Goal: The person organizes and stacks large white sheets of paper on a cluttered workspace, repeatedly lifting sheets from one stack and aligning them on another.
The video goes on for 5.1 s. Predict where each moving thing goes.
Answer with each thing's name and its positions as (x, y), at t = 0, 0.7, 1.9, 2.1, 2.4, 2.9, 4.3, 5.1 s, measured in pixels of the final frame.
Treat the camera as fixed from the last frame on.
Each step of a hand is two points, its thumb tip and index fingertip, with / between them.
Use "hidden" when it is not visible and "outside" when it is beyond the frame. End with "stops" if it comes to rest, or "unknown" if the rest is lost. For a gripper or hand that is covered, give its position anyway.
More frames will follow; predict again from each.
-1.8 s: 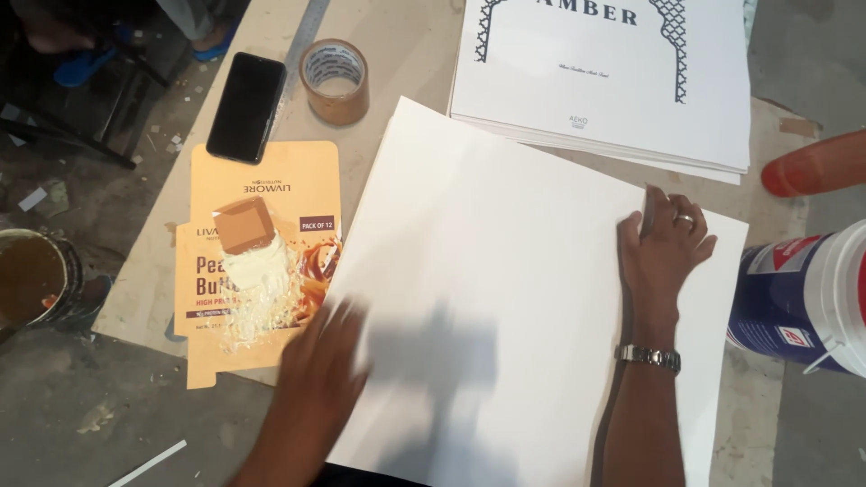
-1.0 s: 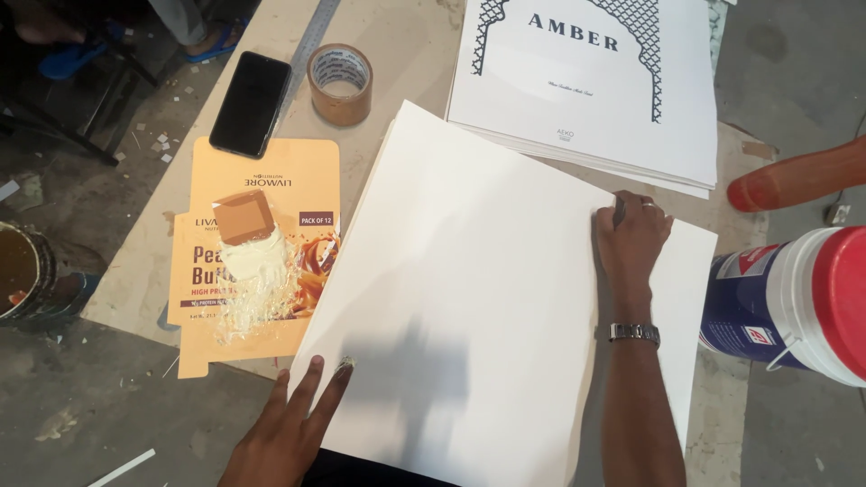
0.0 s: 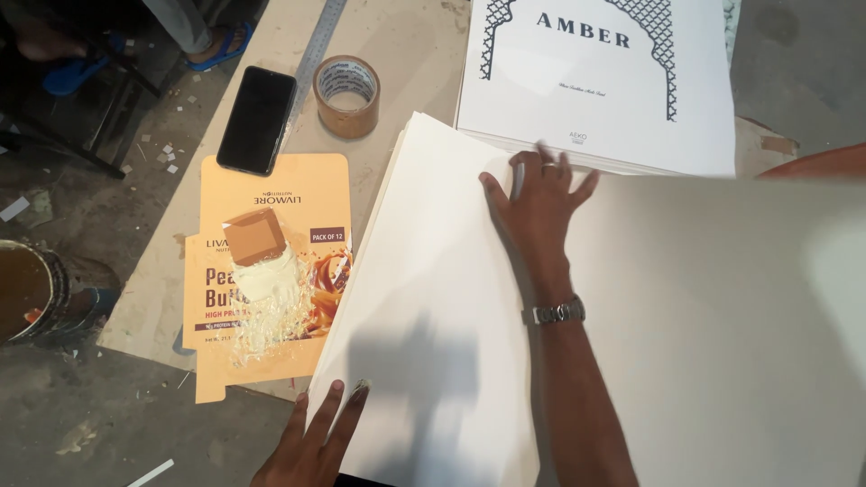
right hand: (484, 178)/(513, 163) (474, 181)/(507, 153) (479, 177)/(513, 152) (479, 178)/(514, 152) (481, 177)/(516, 151) (496, 192)/(521, 162) (499, 224)/(502, 194) (483, 229)/(494, 196)

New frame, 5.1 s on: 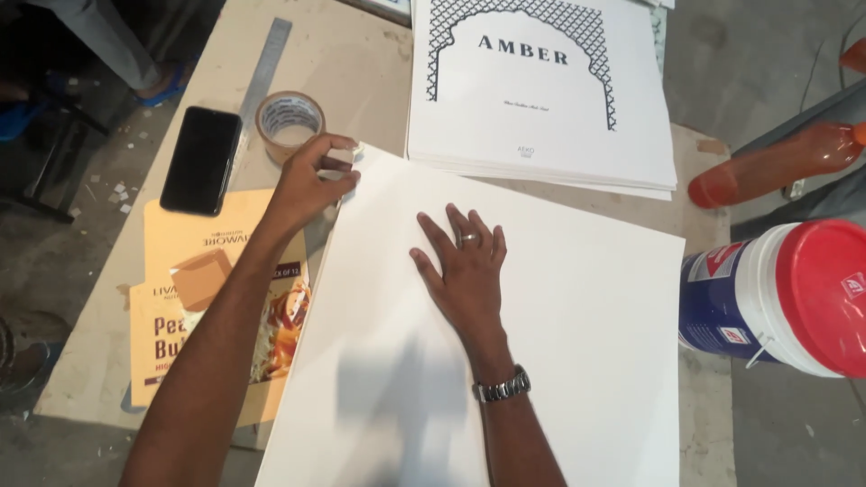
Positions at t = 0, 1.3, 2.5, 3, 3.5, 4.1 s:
left hand: (358, 182)/(354, 152) (351, 167)/(363, 149) (288, 404)/(301, 394) outside outside outside

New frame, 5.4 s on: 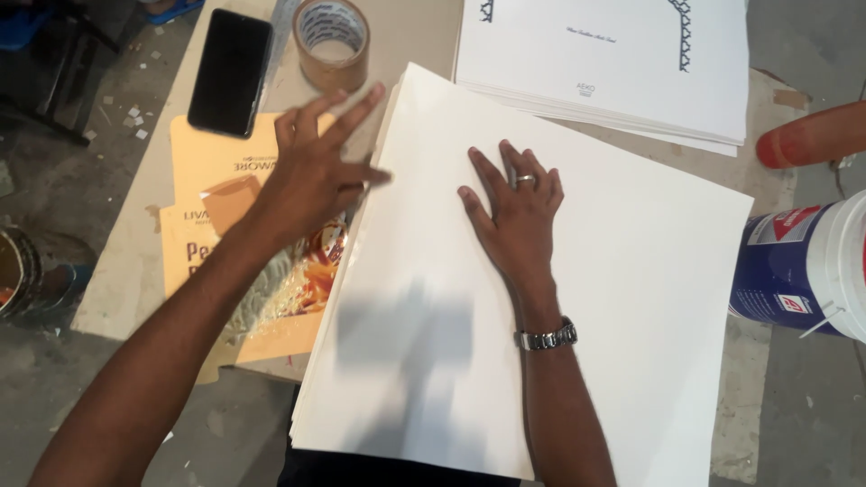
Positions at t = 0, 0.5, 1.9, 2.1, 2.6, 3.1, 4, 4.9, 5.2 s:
large white paper sheet: (528, 291) (528, 291) (528, 291) (528, 291) (528, 291) (528, 291) (528, 291) (694, 138) (729, 54)
left hand: (369, 193)/(385, 181) (306, 376)/(320, 364) (265, 416)/(300, 393) (256, 476)/(282, 451) (356, 108)/(406, 85) (373, 130)/(400, 128) (396, 482)/(432, 377) (442, 424)/(432, 362) (453, 429)/(433, 358)
right hand: (462, 193)/(475, 154) (460, 194)/(472, 158) (459, 195)/(473, 160) (458, 195)/(472, 157) (464, 195)/(478, 156) (465, 192)/(477, 156) (446, 390)/(448, 335) (585, 202)/(588, 179) (562, 107)/(564, 100)

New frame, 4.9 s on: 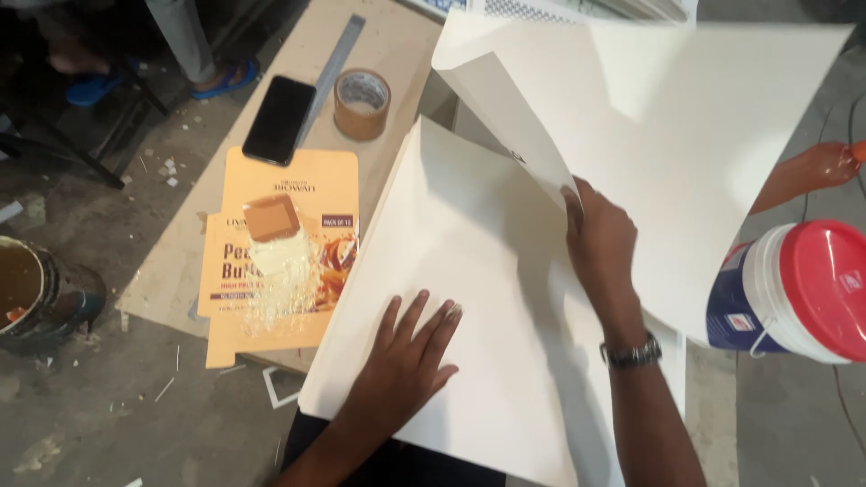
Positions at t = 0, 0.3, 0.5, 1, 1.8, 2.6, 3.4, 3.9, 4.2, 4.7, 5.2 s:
large white paper sheet: (643, 156) (664, 108) (641, 88) (602, 94) (615, 81) hidden hidden hidden hidden hidden hidden
left hand: (457, 377)/(453, 314) (467, 384)/(451, 316) (464, 386)/(447, 317) (462, 380)/(441, 311) (460, 390)/(438, 329) (477, 376)/(463, 309) (316, 290)/(298, 256) (305, 298)/(298, 277) (287, 272)/(310, 246) (435, 141)/(441, 125) (441, 126)/(449, 114)
right hand: (568, 193)/(570, 180) (546, 138)/(547, 135) (534, 136)/(534, 134) (507, 148)/(526, 141) (514, 148)/(522, 134) (477, 219)/(475, 209) (466, 236)/(470, 214) (466, 234)/(472, 212) (461, 230)/(477, 205) (467, 213)/(489, 201) (466, 217)/(488, 204)

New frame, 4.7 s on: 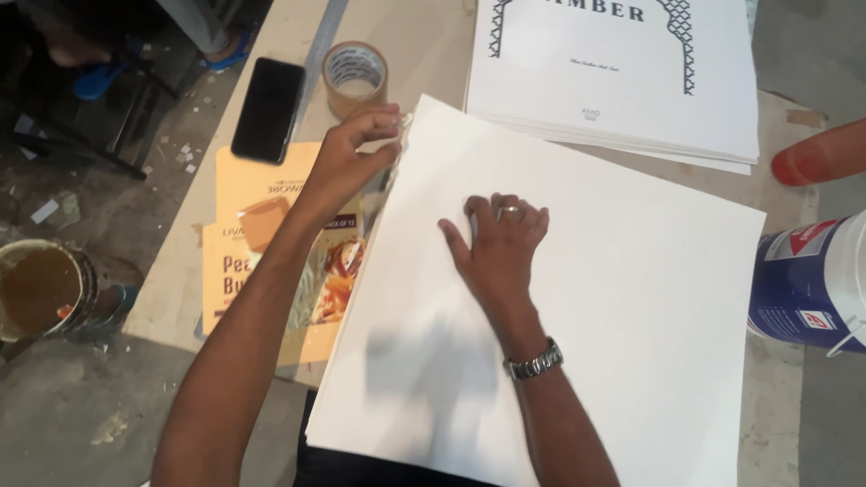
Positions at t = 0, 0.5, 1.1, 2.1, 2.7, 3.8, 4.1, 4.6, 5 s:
left hand: (397, 146)/(404, 125) (413, 121)/(423, 104) (406, 115)/(419, 102) (396, 141)/(410, 135) (359, 271)/(377, 264) (308, 437)/(320, 432) (289, 450)/(316, 437) (324, 314)/(355, 285) (401, 135)/(418, 102)

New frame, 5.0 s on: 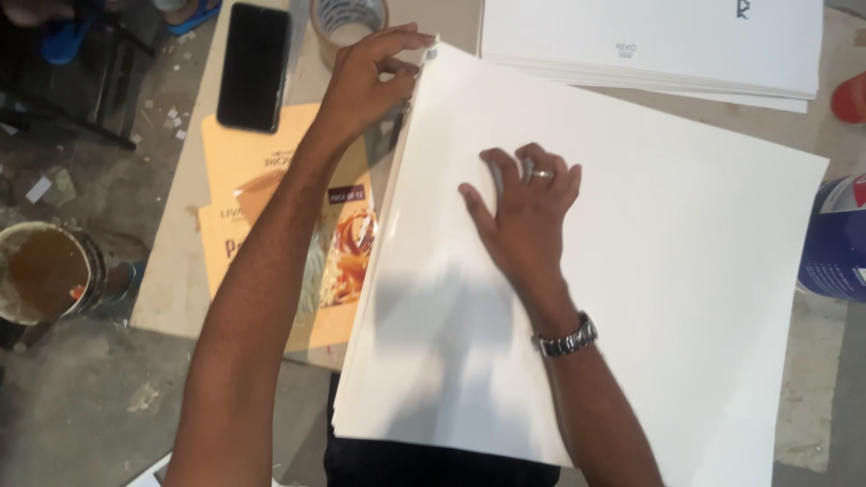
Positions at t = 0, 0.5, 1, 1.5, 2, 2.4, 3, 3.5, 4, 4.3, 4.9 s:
left hand: (407, 80)/(425, 38) (403, 69)/(428, 43) (403, 83)/(422, 68) (409, 70)/(433, 55) (384, 215)/(400, 207) (356, 369)/(362, 364) (400, 461)/(398, 400) (384, 423)/(402, 370) (382, 425)/(402, 364) (401, 435)/(384, 332) (430, 44)/outside
right hand: (462, 192)/(489, 158) (466, 191)/(491, 159) (467, 191)/(493, 158) (468, 193)/(495, 158) (467, 192)/(493, 157) (466, 189)/(492, 155) (472, 203)/(478, 180) (430, 468)/(438, 361) (424, 457)/(438, 360) (434, 440)/(439, 360) (445, 421)/(444, 368)

